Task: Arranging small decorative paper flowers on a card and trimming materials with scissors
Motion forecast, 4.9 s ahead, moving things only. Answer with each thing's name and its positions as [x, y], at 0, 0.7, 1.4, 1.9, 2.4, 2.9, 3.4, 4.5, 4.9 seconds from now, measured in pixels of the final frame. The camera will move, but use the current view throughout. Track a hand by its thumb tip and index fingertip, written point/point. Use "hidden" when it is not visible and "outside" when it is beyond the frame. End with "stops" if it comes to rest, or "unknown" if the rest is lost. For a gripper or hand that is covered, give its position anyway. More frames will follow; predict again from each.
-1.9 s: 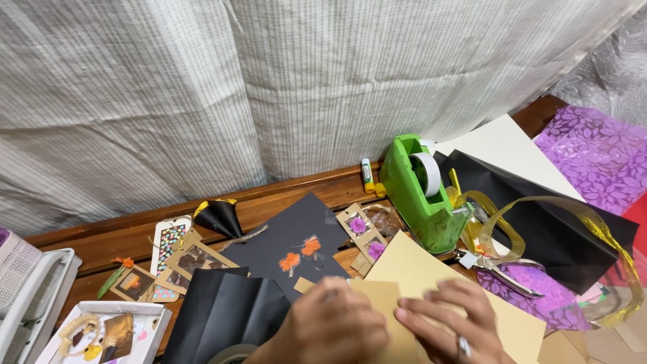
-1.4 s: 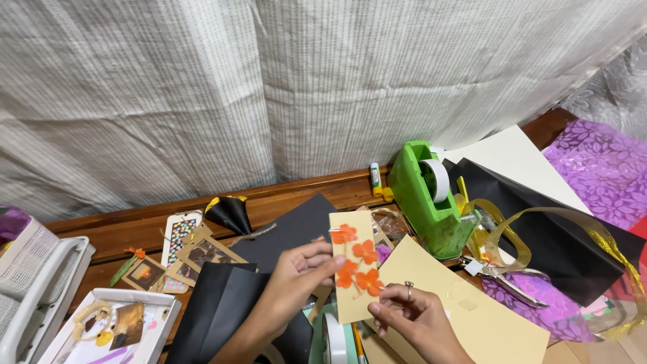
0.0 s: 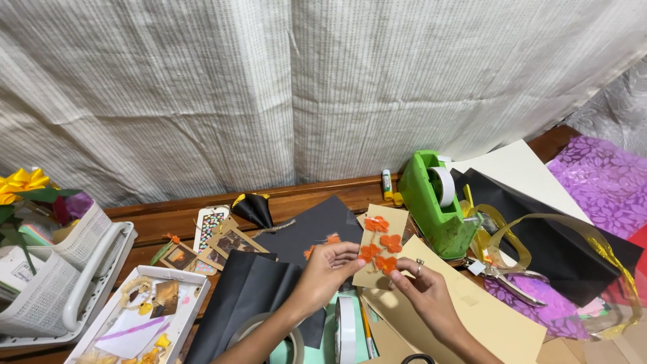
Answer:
tan card strip with orange flowers: [381, 247] [359, 255] [360, 244] [364, 212] [312, 172] [293, 165] [277, 158] [358, 201] [361, 204]
small orange paper flower: [333, 240] [333, 240] [333, 240] [333, 240] [333, 240] [328, 237] [344, 222] [345, 235] [350, 243]
left hand: [367, 261]/[368, 248] [355, 250]/[359, 250] [364, 254]/[364, 244] [356, 241]/[357, 247] [310, 204]/[318, 188] [288, 192]/[299, 186] [274, 185]/[285, 173] [354, 236]/[361, 219] [351, 234]/[366, 227]
right hand: [392, 274]/[383, 270] [377, 268]/[366, 273] [368, 273]/[365, 270] [378, 259]/[374, 252] [371, 252]/[363, 247] [335, 251]/[341, 252] [358, 237]/[356, 231] [369, 248]/[374, 237] [365, 251]/[372, 249]

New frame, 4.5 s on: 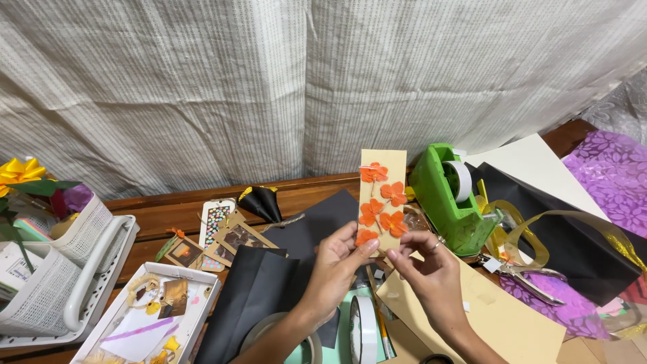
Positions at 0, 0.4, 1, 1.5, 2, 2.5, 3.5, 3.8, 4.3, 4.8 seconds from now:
tan card strip with orange flowers: [381, 202] [384, 206] [389, 210] [388, 211] [387, 212] [385, 212] [387, 211] [389, 216] [392, 217] [391, 211]
small orange paper flower: [366, 239] [373, 247] [377, 250] [383, 253] [386, 254] [385, 251] [387, 258] [382, 256] [382, 257] [377, 245]
left hand: [378, 240]/[383, 222] [374, 238]/[389, 231] [374, 239]/[385, 248] [378, 247]/[390, 253] [388, 252]/[397, 248] [385, 249]/[391, 255] [388, 252]/[393, 252] [380, 243]/[385, 259] [381, 241]/[365, 268] [383, 250]/[389, 262]
right hand: [391, 253]/[397, 242] [387, 257]/[394, 254] [389, 255]/[400, 259] [394, 251]/[404, 262] [399, 249]/[399, 261] [397, 253]/[399, 254] [399, 252]/[396, 252] [393, 260]/[400, 253] [391, 257]/[394, 255] [395, 251]/[402, 256]

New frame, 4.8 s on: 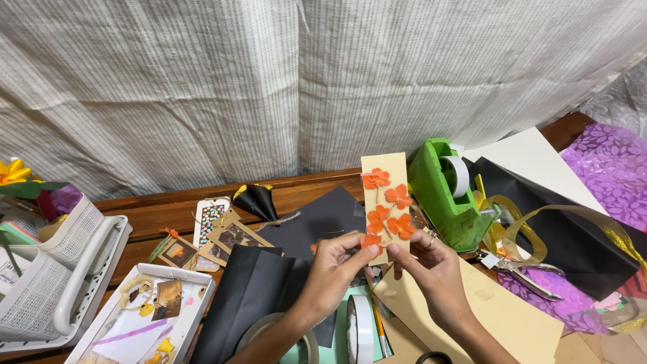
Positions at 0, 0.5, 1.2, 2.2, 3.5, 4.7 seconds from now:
small orange paper flower: [370, 243] [367, 250] [374, 247] [378, 246] [379, 243] [383, 242]
left hand: [378, 247]/[385, 259] [377, 244]/[372, 267] [376, 243]/[383, 251] [373, 240]/[382, 248] [377, 247]/[384, 250] [383, 256]/[391, 243]
right hand: [391, 248]/[398, 252] [388, 256]/[397, 254] [392, 256]/[400, 251] [389, 257]/[399, 257] [384, 261]/[393, 247] [392, 249]/[396, 252]

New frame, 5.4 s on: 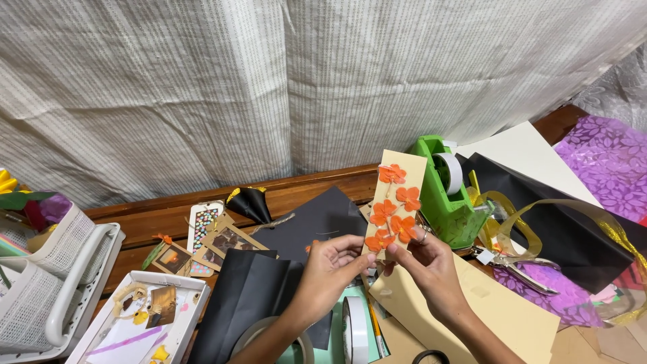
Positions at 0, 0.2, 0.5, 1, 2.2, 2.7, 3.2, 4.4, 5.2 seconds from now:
tan card strip with orange flowers: [394, 205] [394, 205] [382, 209] [385, 209] [391, 206] [390, 206] [386, 211] [370, 209] [363, 206]
small orange paper flower: [379, 241] [379, 241] [375, 246] [373, 249] [367, 241] [374, 245] [375, 251] [367, 245] [360, 243]
left hand: [377, 256]/[382, 245] [377, 255]/[381, 244] [383, 264]/[382, 256] [382, 263]/[381, 251] [367, 244]/[373, 252] [372, 250]/[376, 252] [375, 253]/[370, 262] [363, 244]/[352, 206] [359, 240]/[343, 204]
right hand: [389, 246]/[387, 248] [388, 246]/[390, 250] [383, 248]/[399, 261] [381, 252]/[390, 257] [381, 256]/[388, 253] [384, 257]/[384, 251] [382, 257]/[380, 254] [378, 246]/[384, 251] [390, 244]/[382, 243]

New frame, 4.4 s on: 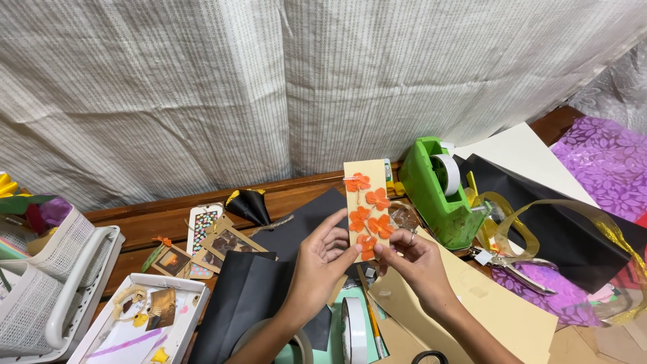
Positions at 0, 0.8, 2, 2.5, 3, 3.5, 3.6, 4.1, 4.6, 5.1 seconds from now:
left hand: [361, 245]/[350, 208] [357, 241]/[341, 206] [366, 251]/[343, 206] [363, 249]/[336, 208] [365, 248]/[350, 214] [366, 246]/[353, 218] [366, 246]/[353, 218] [359, 243]/[353, 212] [359, 246]/[352, 210] [360, 247]/[347, 210]
right hand: [377, 248]/[383, 252] [388, 245]/[381, 245] [376, 252]/[380, 249] [386, 242]/[380, 249] [378, 248]/[377, 252] [376, 252]/[378, 253] [376, 252]/[379, 253] [378, 250]/[381, 251] [376, 250]/[381, 252] [390, 240]/[383, 240]

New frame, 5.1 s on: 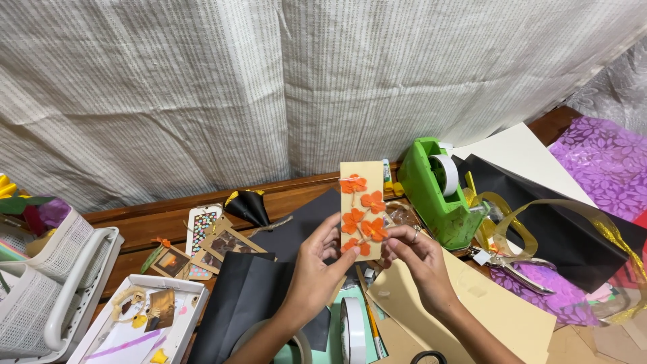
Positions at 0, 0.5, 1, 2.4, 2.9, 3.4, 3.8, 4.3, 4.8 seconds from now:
tan card strip with orange flowers: [362, 210] [365, 213] [383, 218] [373, 214] [371, 217] stops
left hand: [359, 247]/[346, 211] [360, 248]/[351, 213] [364, 247]/[365, 236] [364, 250]/[360, 244] [363, 250]/[366, 244] [362, 246]/[367, 250] [362, 246]/[367, 245] [365, 259]/[365, 247] [369, 258]/[364, 254]
right hand: [389, 241]/[382, 240] [374, 250]/[378, 246] [366, 261]/[372, 241] [380, 256]/[386, 238] [377, 262]/[388, 238] [374, 265]/[387, 242] stops

